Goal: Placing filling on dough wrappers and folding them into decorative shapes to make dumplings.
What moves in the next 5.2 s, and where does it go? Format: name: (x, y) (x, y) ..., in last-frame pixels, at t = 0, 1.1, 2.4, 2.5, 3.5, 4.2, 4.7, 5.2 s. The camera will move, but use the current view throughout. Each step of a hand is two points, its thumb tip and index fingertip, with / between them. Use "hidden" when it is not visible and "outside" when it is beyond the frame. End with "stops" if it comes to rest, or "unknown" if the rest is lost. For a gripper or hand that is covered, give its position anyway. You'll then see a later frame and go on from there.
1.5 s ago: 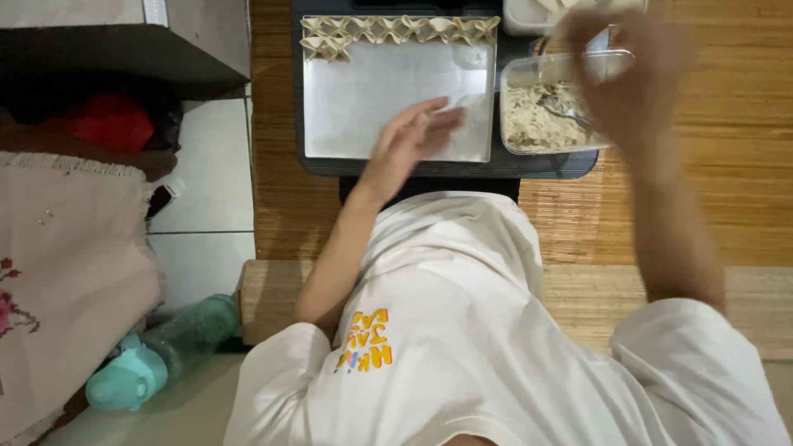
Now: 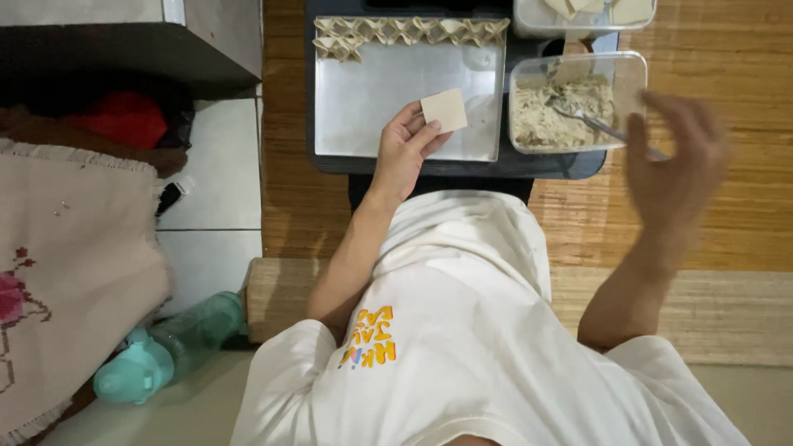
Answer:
square dough wrapper (dumpling): (444, 110) (459, 119) (500, 107) (504, 110) (468, 103) (470, 107) (473, 106) (493, 109)
metal fork: (607, 130) (650, 106) (619, 113) (597, 117) (643, 106) (610, 120) (629, 112) (573, 119)
left hand: (438, 124)/(437, 103) (450, 128)/(448, 97) (484, 121)/(487, 87) (487, 122)/(491, 87) (453, 117)/(454, 76) (457, 121)/(457, 80) (461, 120)/(462, 79) (472, 124)/(478, 77)
right hand: (628, 113)/(636, 96) (667, 93)/(644, 98) (663, 117)/(647, 121) (632, 119)/(621, 125) (687, 106)/(664, 107) (638, 102)/(617, 115) (671, 103)/(645, 110) (613, 120)/(605, 126)

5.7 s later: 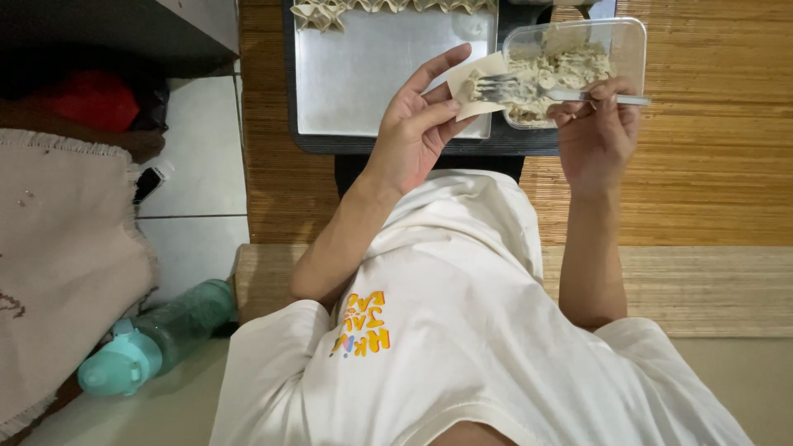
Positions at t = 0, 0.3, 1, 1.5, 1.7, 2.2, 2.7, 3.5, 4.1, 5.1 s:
square dough wrapper (dumpling): (478, 85) (467, 73) (446, 75) (460, 80) (468, 88) (470, 86) (472, 88) (471, 88) (460, 73) (467, 71)
metal fork: (561, 94) (601, 90) (587, 118) (562, 138) stops
left hand: (460, 104)/(463, 51) (450, 97)/(449, 41) (453, 109)/(436, 44) (462, 108)/(460, 51) (470, 113)/(472, 58) (474, 99)/(479, 71) (476, 99)/(472, 60) (472, 96)/(470, 64) (463, 83)/(456, 60) (452, 90)/(450, 61)
right hand: (605, 97)/(598, 100) (651, 98)/(643, 100) (576, 127)/(572, 117) (556, 136)/(573, 107) (497, 122)/(520, 92) (490, 91)/(506, 88) (487, 85)/(505, 86) (485, 90)/(498, 92) (480, 80)/(489, 89) (466, 79)/(484, 64)

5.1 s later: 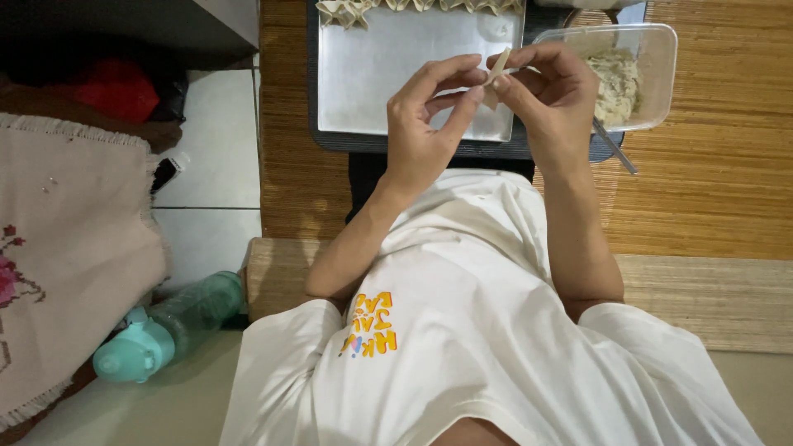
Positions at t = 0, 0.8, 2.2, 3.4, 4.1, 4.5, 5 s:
square dough wrapper (dumpling): (496, 71) (490, 81) (490, 107) (493, 106) (489, 105) (485, 118) (490, 109)
left hand: (479, 90)/(479, 59) (495, 124)/(469, 34) (484, 120)/(464, 64) (486, 120)/(469, 66) (489, 113)/(466, 51) (486, 128)/(463, 72) (486, 117)/(465, 68)
right hand: (493, 79)/(512, 64) (516, 71)/(521, 78) (495, 121)/(534, 102) (506, 118)/(527, 98) (495, 112)/(517, 110) (494, 129)/(521, 119) (509, 120)/(550, 115)

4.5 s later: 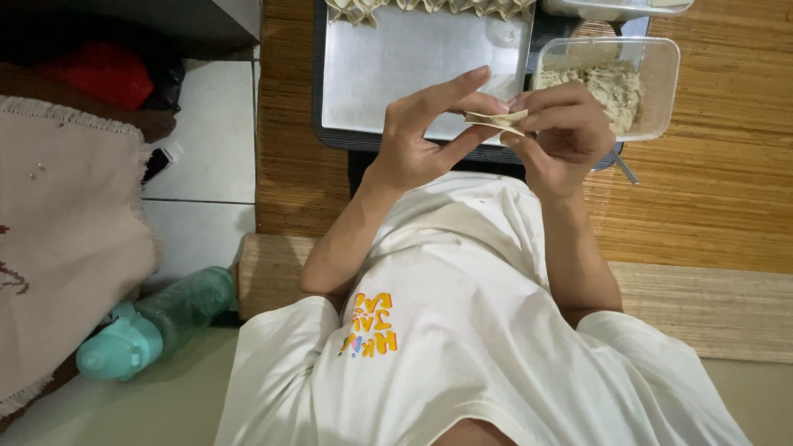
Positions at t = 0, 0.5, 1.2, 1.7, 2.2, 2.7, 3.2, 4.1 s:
square dough wrapper (dumpling): (498, 120) (503, 111) (501, 108) (495, 86) (474, 83) (472, 84) (500, 84) (531, 81)
left hand: (497, 130)/(482, 72) (499, 119)/(484, 68) (495, 113)/(495, 65) (490, 99)/(491, 72) (468, 96)/(465, 79) (471, 97)/(464, 83) (478, 104)/(476, 80) (480, 158)/(502, 157)
right hand: (505, 131)/(533, 122) (520, 123)/(560, 120) (510, 122)/(540, 118) (509, 76)/(534, 64) (505, 89)/(506, 104) (498, 90)/(501, 102) (525, 82)/(525, 84) (565, 80)/(564, 86)

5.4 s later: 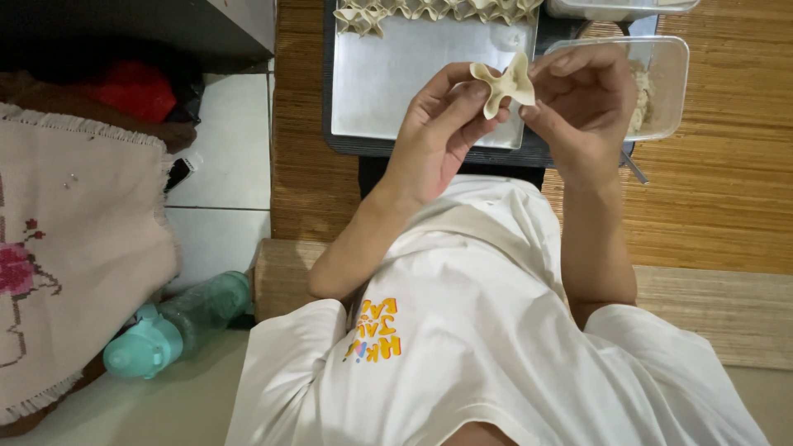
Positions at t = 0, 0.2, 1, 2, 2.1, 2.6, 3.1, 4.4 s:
square dough wrapper (dumpling): (504, 85) (510, 90) (516, 106) (507, 95) (505, 98) (485, 89) (502, 97) (504, 99)
left hand: (482, 93)/(492, 77) (489, 97)/(495, 81) (502, 120)/(504, 104) (497, 110)/(491, 85) (499, 110)/(496, 91) (485, 101)/(476, 86) (492, 112)/(472, 87) (489, 109)/(471, 74)
right hand: (524, 105)/(562, 73) (523, 111)/(557, 87) (522, 106)/(553, 84) (514, 101)/(521, 88) (512, 103)/(518, 92) (495, 125)/(518, 93) (514, 97)/(517, 86) (507, 102)/(515, 91)

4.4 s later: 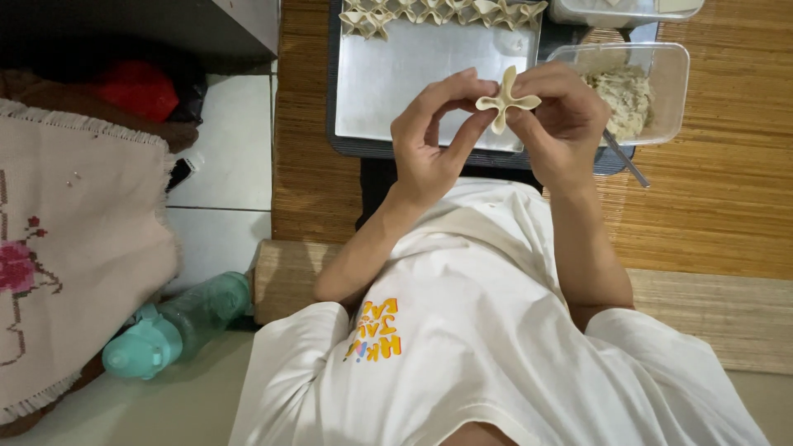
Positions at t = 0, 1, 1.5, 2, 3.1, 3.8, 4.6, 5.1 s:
square dough wrapper (dumpling): (506, 102) (517, 85) (508, 105) (516, 94) (445, 97) (395, 24) stops
left hand: (491, 111)/(474, 76) (488, 115)/(470, 83) (496, 115)/(476, 80) (492, 120)/(473, 87) (439, 105)/(415, 76) (397, 98)/(365, 62) (406, 100)/(394, 72) (437, 97)/(439, 78)
right hand: (509, 105)/(516, 94) (524, 91)/(528, 85) (516, 106)/(517, 95) (516, 108)/(529, 92) (452, 109)/(451, 88) (410, 19)/(409, 33) (428, 18)/(427, 26) (532, 87)/(531, 83)

